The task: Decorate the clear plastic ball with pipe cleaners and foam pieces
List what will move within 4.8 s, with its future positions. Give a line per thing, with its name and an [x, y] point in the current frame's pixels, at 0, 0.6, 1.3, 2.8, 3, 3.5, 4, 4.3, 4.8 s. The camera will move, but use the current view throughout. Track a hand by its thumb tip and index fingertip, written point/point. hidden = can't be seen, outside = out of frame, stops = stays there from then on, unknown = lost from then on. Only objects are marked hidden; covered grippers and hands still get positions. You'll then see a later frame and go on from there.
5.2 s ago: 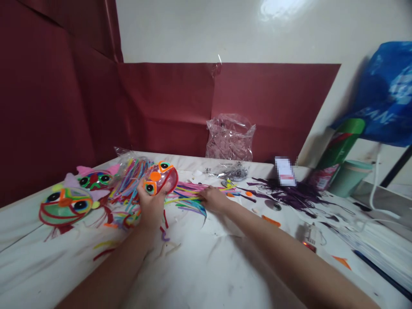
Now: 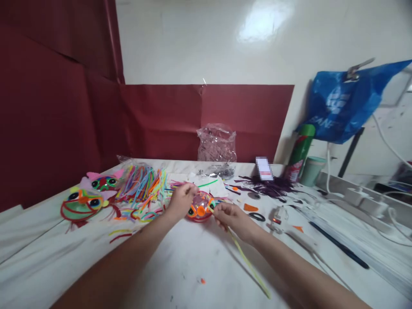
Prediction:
yellow pipe cleaner: [236, 242] [210, 237] [207, 216] [204, 272] [204, 271] [190, 274] [189, 270] [181, 271] [184, 272]
left hand: [197, 188]/[198, 194] [207, 243]/[205, 247] [206, 219]/[204, 224] [211, 224]/[204, 227] [211, 224]/[203, 226] [212, 230]/[206, 232] [210, 224]/[204, 228] [210, 230]/[209, 235] [208, 221]/[207, 228]
right hand: [212, 212]/[217, 217] [216, 232]/[218, 239] [208, 218]/[210, 228] [210, 221]/[212, 227] [210, 220]/[210, 225] [214, 227]/[211, 234] [211, 223]/[212, 230] [217, 230]/[215, 237] [210, 219]/[210, 224]

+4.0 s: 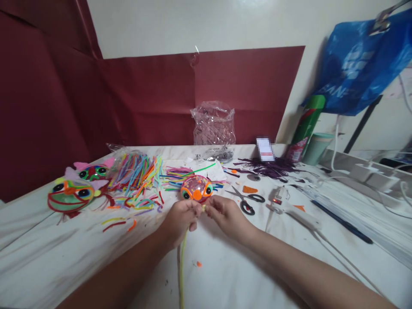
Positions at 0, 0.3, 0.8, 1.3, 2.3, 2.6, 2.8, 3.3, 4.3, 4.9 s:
yellow pipe cleaner: [182, 257] [175, 258] [176, 260] [173, 263] [196, 217] [202, 206] [203, 206] [205, 213] [204, 208] [204, 205]
left hand: [204, 210]/[198, 214] [205, 216]/[204, 220] [203, 207]/[202, 214] [203, 214]/[202, 220] [200, 219]/[201, 227] [201, 207]/[200, 213] [203, 208]/[200, 215] [202, 215]/[201, 221] [201, 210]/[201, 214] [203, 208]/[202, 213]
right hand: [205, 208]/[207, 215] [213, 215]/[211, 222] [204, 205]/[205, 209] [212, 213]/[210, 219] [212, 218]/[208, 226] [201, 208]/[202, 209] [204, 206]/[205, 212] [208, 213]/[209, 220] [208, 209]/[211, 216] [204, 206]/[203, 210]

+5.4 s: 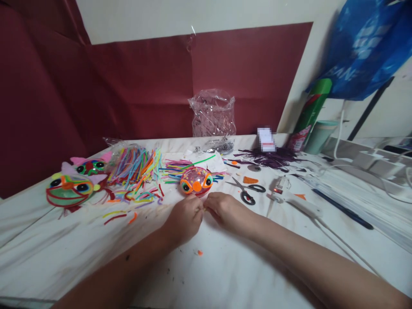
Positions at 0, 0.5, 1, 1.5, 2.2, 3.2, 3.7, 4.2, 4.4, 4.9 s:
yellow pipe cleaner: [202, 196] [201, 196] [204, 204] [202, 196] [201, 204] [204, 198] [205, 206] [202, 195] [202, 196] [203, 202]
left hand: [199, 209]/[201, 216] [202, 199]/[201, 204] [200, 205]/[200, 211] [203, 198]/[201, 205] [200, 206]/[204, 206] [199, 202]/[202, 206] [200, 208]/[204, 214] [200, 198]/[203, 206] [200, 199]/[203, 206] [198, 205]/[201, 210]
right hand: [209, 208]/[205, 215] [203, 198]/[203, 202] [209, 204]/[207, 210] [202, 197]/[204, 201] [208, 201]/[209, 208] [206, 198]/[209, 205] [211, 207]/[208, 212] [202, 197]/[203, 201] [203, 196]/[204, 201] [208, 202]/[210, 208]

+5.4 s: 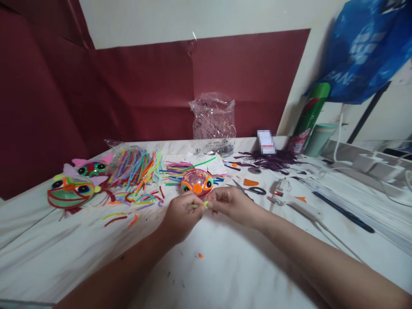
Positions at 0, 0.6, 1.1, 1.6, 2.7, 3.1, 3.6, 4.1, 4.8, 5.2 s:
yellow pipe cleaner: [205, 204] [205, 197] [205, 207] [200, 195] [201, 196] [204, 196] [204, 204] [205, 205] [203, 198] [204, 204]
left hand: [202, 207]/[203, 213] [201, 201]/[203, 206] [200, 209]/[201, 215] [198, 197]/[198, 202] [198, 199]/[200, 205] [202, 201]/[205, 207] [200, 206]/[202, 212] [201, 206]/[202, 211] [202, 203]/[203, 207] [201, 206]/[202, 213]
right hand: [205, 207]/[210, 212] [204, 197]/[205, 204] [210, 208]/[207, 213] [201, 201]/[203, 198] [202, 202]/[202, 199] [206, 196]/[206, 202] [209, 203]/[208, 210] [207, 203]/[209, 211] [202, 200]/[204, 204] [209, 204]/[205, 210]

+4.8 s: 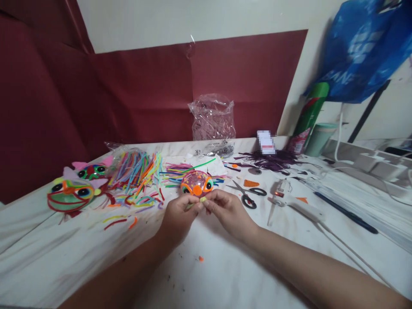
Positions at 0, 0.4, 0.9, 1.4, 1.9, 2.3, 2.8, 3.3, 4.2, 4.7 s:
yellow pipe cleaner: [203, 200] [203, 207] [202, 200] [203, 201] [205, 209] [202, 199] [204, 204] [205, 213] [201, 201] [204, 200]
left hand: [201, 205]/[203, 210] [201, 209]/[202, 215] [199, 203]/[200, 209] [202, 205]/[203, 211] [202, 212]/[204, 218] [199, 203]/[201, 210] [199, 206]/[201, 214] [201, 216]/[204, 221] [201, 205]/[203, 213] [202, 205]/[202, 210]
right hand: [202, 202]/[204, 206] [209, 206]/[205, 212] [200, 204]/[202, 205] [205, 201]/[206, 209] [211, 210]/[209, 217] [201, 201]/[202, 204] [207, 204]/[208, 211] [213, 212]/[210, 219] [201, 202]/[203, 206] [206, 200]/[208, 208]

